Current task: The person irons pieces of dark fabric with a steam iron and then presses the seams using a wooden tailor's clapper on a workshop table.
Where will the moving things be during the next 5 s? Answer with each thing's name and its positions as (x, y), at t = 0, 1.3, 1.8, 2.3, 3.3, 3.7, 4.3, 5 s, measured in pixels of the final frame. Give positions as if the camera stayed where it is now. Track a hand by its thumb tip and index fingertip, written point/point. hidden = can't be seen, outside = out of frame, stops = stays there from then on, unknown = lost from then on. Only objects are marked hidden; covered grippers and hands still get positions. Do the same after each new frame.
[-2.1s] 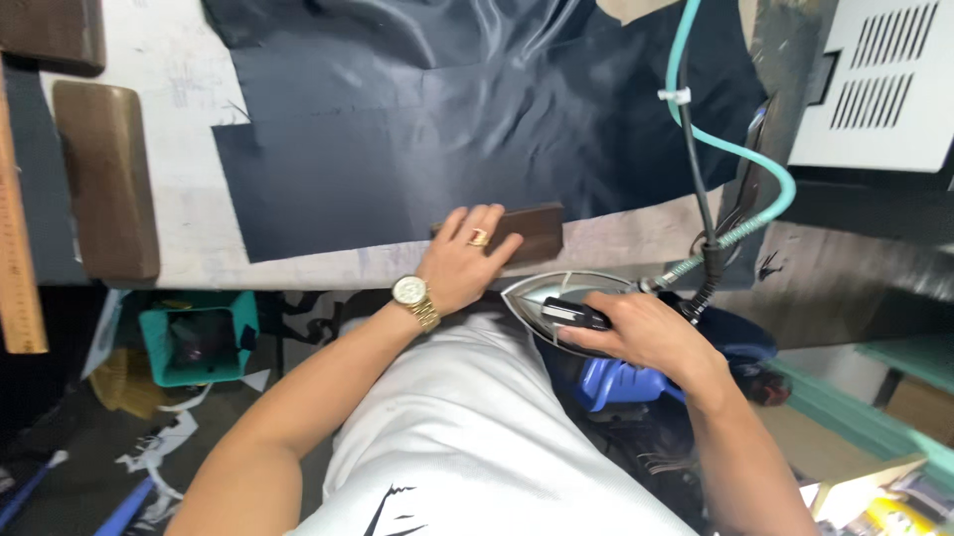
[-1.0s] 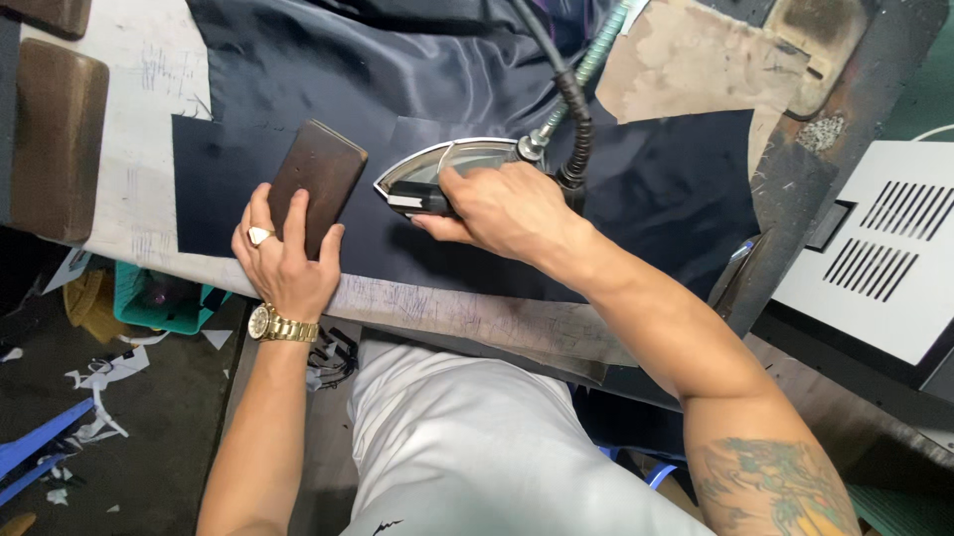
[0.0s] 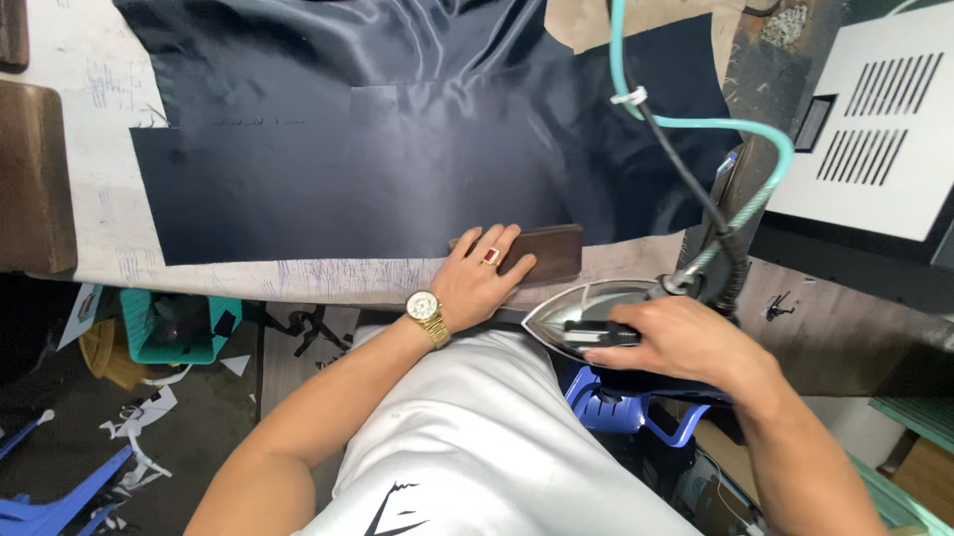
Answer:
steam iron: (604, 320) (663, 258) (779, 18) outside outside stops
dark wooden tailor's clapper: (525, 253) (553, 254) (300, 163) (16, 226) outside outside outside (523, 137)
navy jacket with dark satin lining: (410, 119) (410, 119) (410, 119) (410, 119) (384, 72) (391, 73) (383, 74) (368, 79)
left hand: (517, 283)/(530, 256) (537, 278)/(554, 248) (335, 197)/(304, 178) (80, 257)/(12, 252) (209, 39)/outside (206, 120)/(176, 72) (56, 182)/outside (517, 183)/(509, 145)
right hand: (587, 355)/(628, 342) (658, 283)/(662, 268) outside/(836, 11) outside (470, 177)/(490, 155) (624, 173)/(648, 161) (591, 193)/(606, 177) (775, 83)/(792, 61)

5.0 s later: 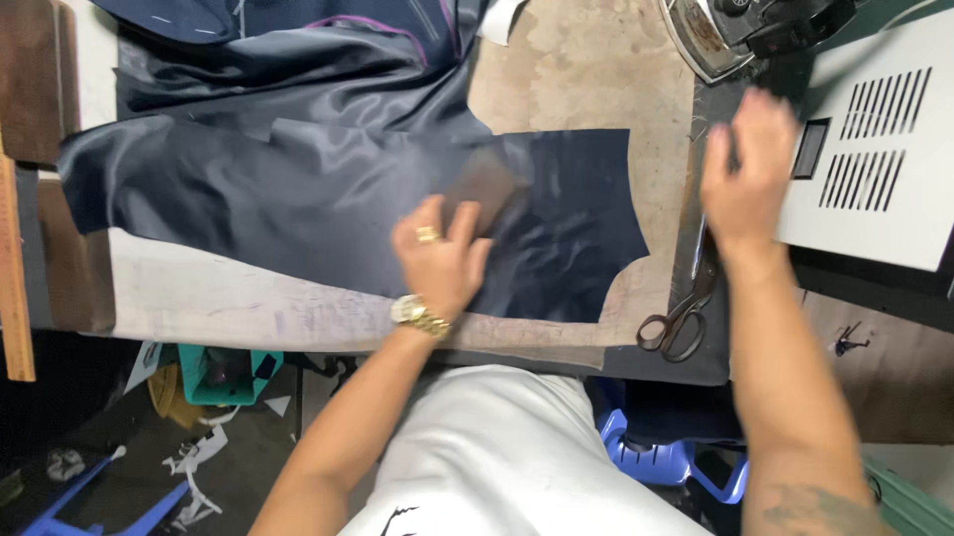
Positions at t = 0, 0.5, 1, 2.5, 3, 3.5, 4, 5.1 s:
steam iron: (738, 30) (730, 29) (581, 179) (561, 316) (568, 261) (686, 190) (562, 208) (738, 50)
dark wooden tailor's clapper: (477, 201) (402, 206) (391, 214) (494, 340) (409, 270) (555, 228) (486, 291) (649, 232)
left hand: (482, 241)/(468, 208) (447, 237)/(420, 219) (416, 253)/(403, 228) (476, 374)/(489, 350) (422, 298)/(402, 275) (549, 263)/(542, 232) (493, 328)/(486, 306) (625, 257)/(628, 220)
right hand: (721, 130)/(734, 108) outside (585, 124)/(600, 141) (555, 334)/(573, 303) (555, 253)/(584, 247) (698, 149)/(699, 165) (559, 196)/(572, 178) outside/(767, 7)

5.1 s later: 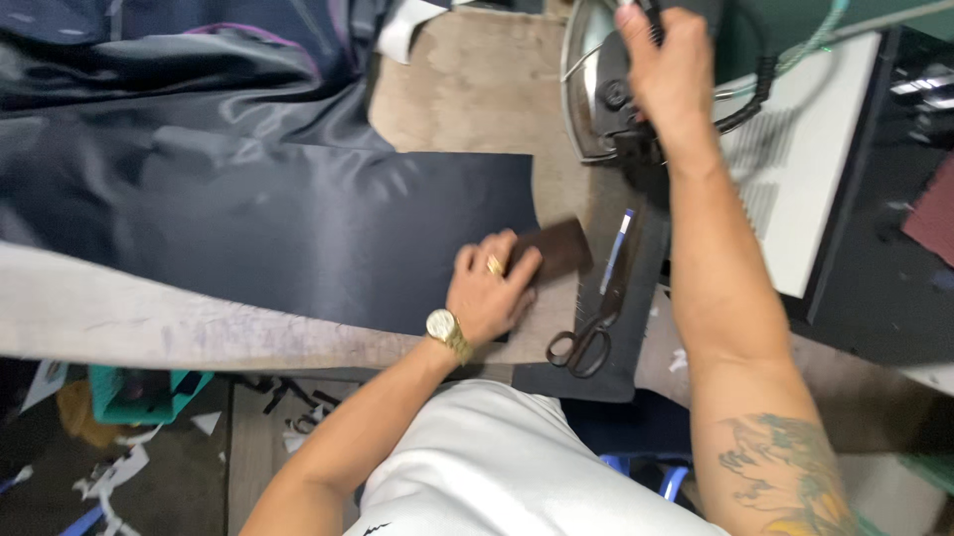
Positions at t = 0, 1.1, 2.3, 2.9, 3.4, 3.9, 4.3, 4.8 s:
dark wooden tailor's clapper: (540, 256) (11, 313) (25, 326) stops
navy jacket with dark satin lining: (253, 164) (254, 129) (259, 193) (286, 182) (277, 191) (276, 204) (285, 211) (289, 211)
left hand: (522, 279)/(522, 243) (75, 270)/(29, 253) (222, 217)/(203, 184) (268, 182)/(258, 142) (246, 217)/(238, 188) (221, 241)/(203, 209) (286, 257)/(263, 216) (264, 216)/(239, 181)
right hand: (620, 7)/(640, 49) (418, 6)/outside (309, 98)/(293, 55) (326, 253)/(324, 234) (310, 215)/(313, 210) (328, 268)/(329, 251) (330, 250)/(336, 231) (316, 243)/(317, 221)

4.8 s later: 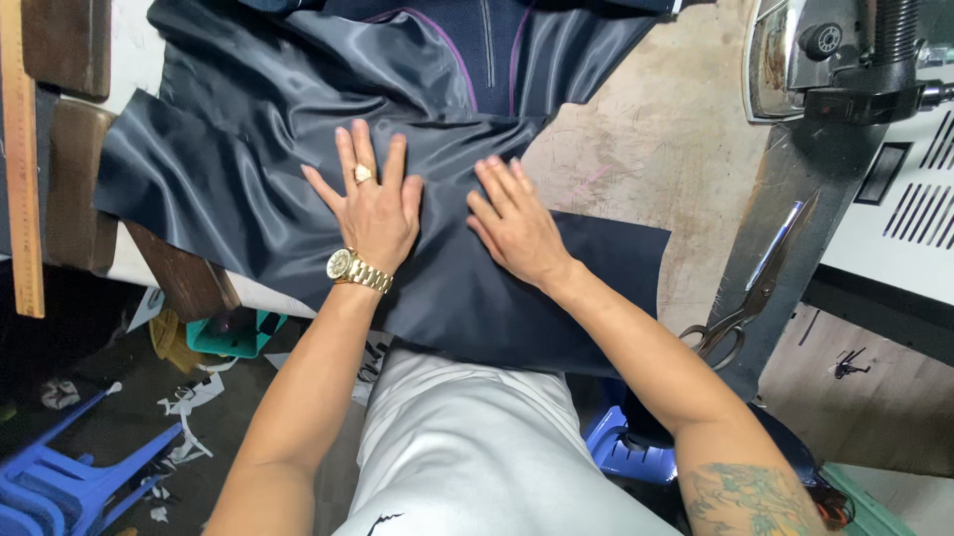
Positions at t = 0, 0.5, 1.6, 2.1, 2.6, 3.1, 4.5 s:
left hand: (413, 177)/(395, 139) (424, 187)/(408, 148) (228, 240)/(208, 217) (440, 159)/(432, 113) (444, 199)/(432, 151) (398, 194)/(375, 148) (427, 185)/(428, 147)
right hand: (469, 210)/(474, 188) (503, 253)/(507, 233) (561, 81)/(559, 61) (552, 129)/(557, 110) (520, 208)/(522, 190) (498, 292)/(502, 274) (487, 275)/(491, 260)

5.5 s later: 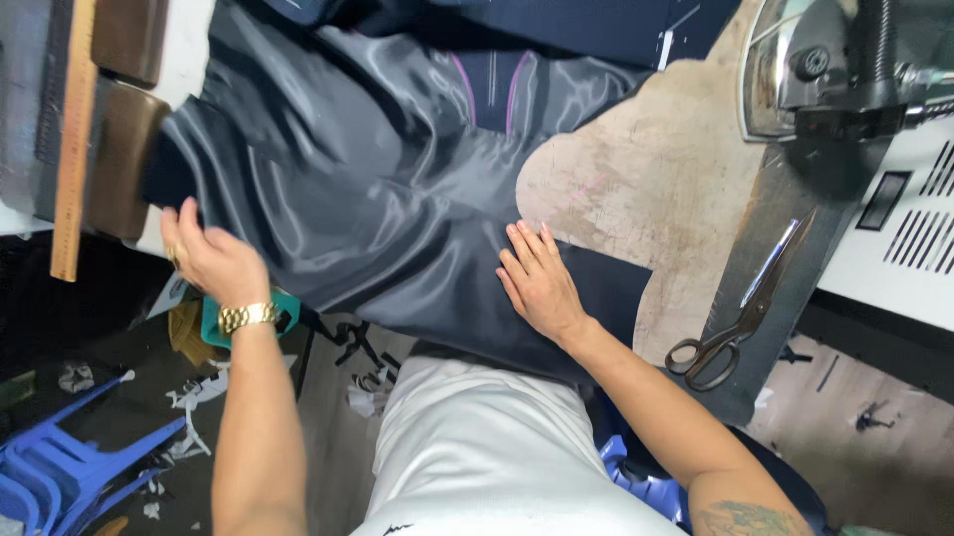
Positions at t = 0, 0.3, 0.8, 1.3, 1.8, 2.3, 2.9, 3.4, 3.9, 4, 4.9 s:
steam iron: (817, 67) (817, 67) (817, 67) (817, 67) (817, 67) (812, 72) (789, 116) (483, 239) (533, 255) (558, 255) (606, 260)
dark wooden tailor's clapper: hidden hidden (190, 267) (384, 264) (590, 292) (449, 257) (487, 249) (395, 272) (448, 226) (465, 231) (427, 289)
left hand: (218, 229)/(209, 198) (235, 247)/(178, 224) (236, 282)/(167, 257) (386, 300)/(354, 286) (584, 320)/(571, 295) (483, 279)/(452, 266) (497, 280)/(476, 255) (431, 303)/(397, 280) (476, 260)/(445, 239) (492, 265)/(461, 241) (460, 315)/(430, 303)
right hand: (492, 267)/(497, 249) (449, 275)/(454, 255) (491, 285)/(495, 271) (553, 305)/(555, 291) (803, 157)/(815, 148) (820, 103)/(849, 73) (829, 35)/(844, 53) (477, 219)/(504, 204) (531, 237)/(564, 227) (558, 233)/(588, 223) (612, 233)/(626, 224)

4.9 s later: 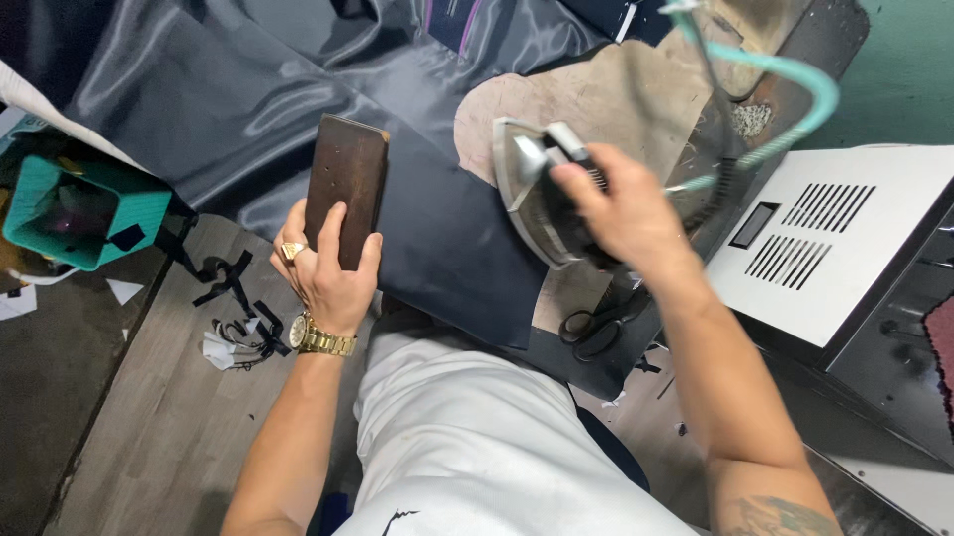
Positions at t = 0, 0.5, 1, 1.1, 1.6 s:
steam iron: (549, 191) (485, 214) (711, 128) (758, 81) (763, 55)
dark wooden tailor's clapper: (346, 186) (357, 175) (573, 186) (624, 181) (743, 201)
left hand: (376, 231)/(345, 206) (387, 220)/(358, 193) (581, 236)/(570, 187) (619, 234)/(616, 186) outside/(780, 527)
right hand: (561, 163)/(573, 163) (473, 227)/(497, 202) (743, 75)/(747, 108) (820, 6)/(809, 52) (754, 74)/(796, 39)

